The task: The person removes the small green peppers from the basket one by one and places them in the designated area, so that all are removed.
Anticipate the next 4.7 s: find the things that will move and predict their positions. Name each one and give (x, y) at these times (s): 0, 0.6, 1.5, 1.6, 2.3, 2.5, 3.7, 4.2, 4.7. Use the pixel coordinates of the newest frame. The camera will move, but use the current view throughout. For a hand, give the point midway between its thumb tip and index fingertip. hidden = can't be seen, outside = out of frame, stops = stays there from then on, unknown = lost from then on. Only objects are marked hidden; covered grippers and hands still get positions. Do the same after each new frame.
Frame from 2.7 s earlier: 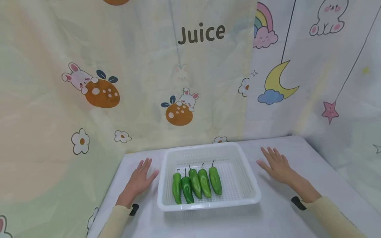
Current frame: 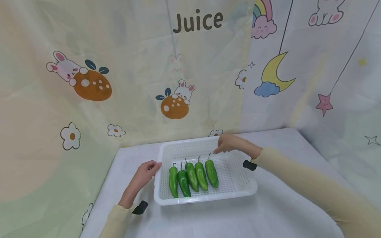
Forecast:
small green pepper: (211, 173) (211, 173) (211, 175) (212, 175) (212, 173) (212, 170) (219, 159) (223, 156) (228, 153)
right hand: (219, 154) (213, 164) (210, 169) (210, 170) (211, 168) (211, 165) (218, 155) (222, 152) (228, 150)

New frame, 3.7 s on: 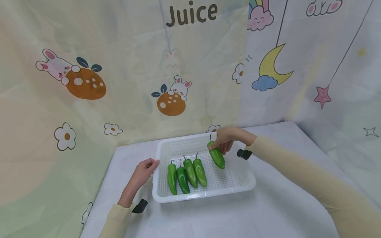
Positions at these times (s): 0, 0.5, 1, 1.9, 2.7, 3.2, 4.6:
small green pepper: (217, 155) (221, 152) (226, 149) (242, 146) (253, 149) (255, 158) (254, 160)
right hand: (216, 151) (220, 148) (225, 146) (241, 143) (253, 146) (254, 153) (254, 155)

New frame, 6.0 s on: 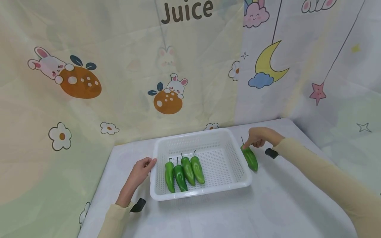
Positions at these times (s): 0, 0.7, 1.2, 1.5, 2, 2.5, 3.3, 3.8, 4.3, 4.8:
right hand: (249, 147) (244, 132) (236, 133) (231, 135) (223, 139) (214, 145) (209, 156) (204, 162) (200, 164) (197, 164)

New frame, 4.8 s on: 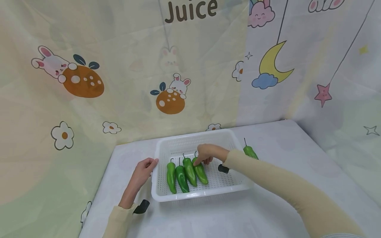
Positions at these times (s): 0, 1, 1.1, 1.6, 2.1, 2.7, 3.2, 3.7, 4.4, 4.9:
small green pepper: (201, 172) (205, 170) (206, 169) (207, 166) (209, 163) (213, 159) (216, 156) (220, 153) (228, 148) (234, 146)
right hand: (199, 164) (200, 166) (200, 165) (202, 162) (205, 160) (209, 156) (212, 153) (217, 149) (225, 143) (231, 142)

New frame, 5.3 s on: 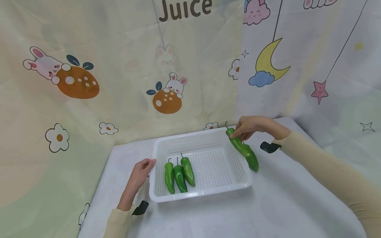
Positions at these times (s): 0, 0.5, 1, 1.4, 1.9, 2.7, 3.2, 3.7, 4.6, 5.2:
small green pepper: (238, 143) (245, 143) (252, 145) (254, 149) (259, 153) (261, 156) stops
right hand: (235, 139) (242, 139) (250, 141) (253, 145) (258, 149) (260, 152) (260, 152) (260, 152) (261, 147) (260, 146)

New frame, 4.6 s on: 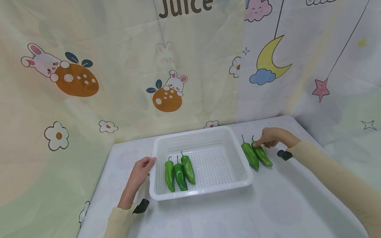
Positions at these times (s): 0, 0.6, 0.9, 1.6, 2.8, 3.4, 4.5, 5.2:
right hand: (261, 146) (260, 144) (257, 142) (250, 138) (230, 140) (218, 144) (205, 153) (199, 159)

